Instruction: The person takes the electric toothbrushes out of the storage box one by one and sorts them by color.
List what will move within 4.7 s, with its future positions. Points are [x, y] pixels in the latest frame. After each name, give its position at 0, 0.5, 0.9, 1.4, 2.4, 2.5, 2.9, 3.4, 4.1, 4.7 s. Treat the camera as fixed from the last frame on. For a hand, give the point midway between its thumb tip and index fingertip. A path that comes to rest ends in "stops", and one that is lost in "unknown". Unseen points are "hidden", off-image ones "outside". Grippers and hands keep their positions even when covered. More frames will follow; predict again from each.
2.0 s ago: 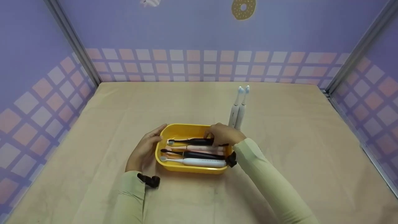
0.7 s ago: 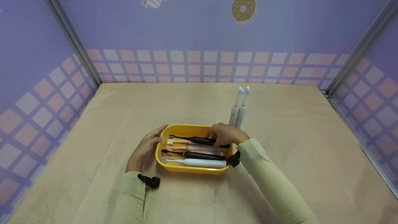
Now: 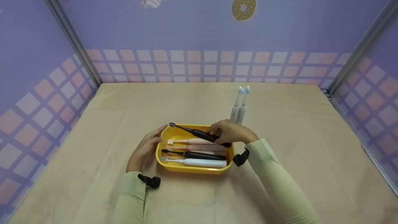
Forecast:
plain black electric toothbrush: [200, 134] [203, 127] [208, 121] [219, 109] [261, 98] [264, 98] [274, 98] [283, 101] [287, 106] [285, 109]
right hand: [209, 137] [211, 131] [215, 126] [224, 117] [257, 107] [260, 106] [268, 105] [275, 107] [280, 112] [279, 115]

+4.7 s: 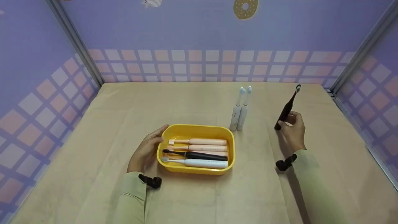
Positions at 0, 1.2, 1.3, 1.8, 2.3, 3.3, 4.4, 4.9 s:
right hand: [281, 115] [279, 117] [279, 116] [285, 114] [285, 113] [251, 111] [215, 124] [205, 135]

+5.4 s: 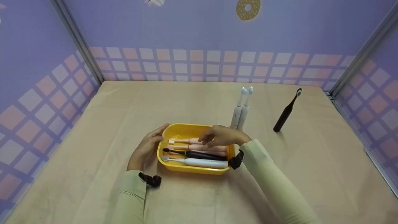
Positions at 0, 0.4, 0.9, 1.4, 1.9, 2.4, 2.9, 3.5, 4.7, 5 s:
black electric toothbrush with gold ring: [195, 155] [195, 155] [195, 154] [195, 155] [195, 155] [197, 154] [197, 154] [198, 153] [202, 148] [204, 145]
right hand: [201, 142] [199, 146] [196, 149] [193, 152] [194, 153] [196, 152] [198, 151] [200, 153] [203, 150] [204, 146]

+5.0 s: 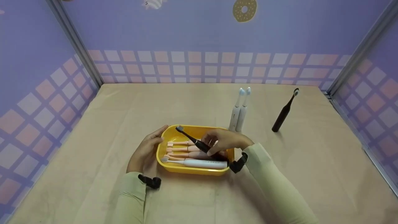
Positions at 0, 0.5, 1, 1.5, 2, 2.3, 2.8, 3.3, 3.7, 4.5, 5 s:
black electric toothbrush with gold ring: [203, 146] [205, 141] [208, 133] [214, 125] [227, 115] [234, 111] [248, 109] [263, 109] [272, 109] [286, 112] [290, 114]
right hand: [203, 147] [204, 142] [206, 134] [211, 126] [224, 115] [231, 113] [244, 110] [259, 109] [268, 109] [281, 111] [285, 113]

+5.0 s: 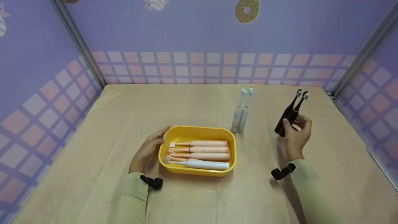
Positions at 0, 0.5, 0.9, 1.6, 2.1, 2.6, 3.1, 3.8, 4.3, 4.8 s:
right hand: [288, 114] [290, 116] [292, 116] [292, 115] [292, 115] [291, 116] [291, 116] [294, 115] [275, 116] [248, 122]

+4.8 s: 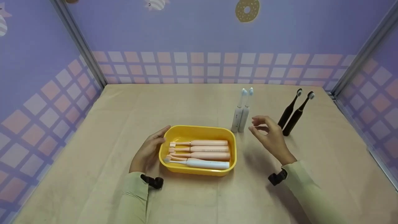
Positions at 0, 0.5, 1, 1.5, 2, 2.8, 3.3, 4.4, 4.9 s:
right hand: [249, 122] [228, 132] [215, 145] [207, 156] [206, 160] [207, 162] stops

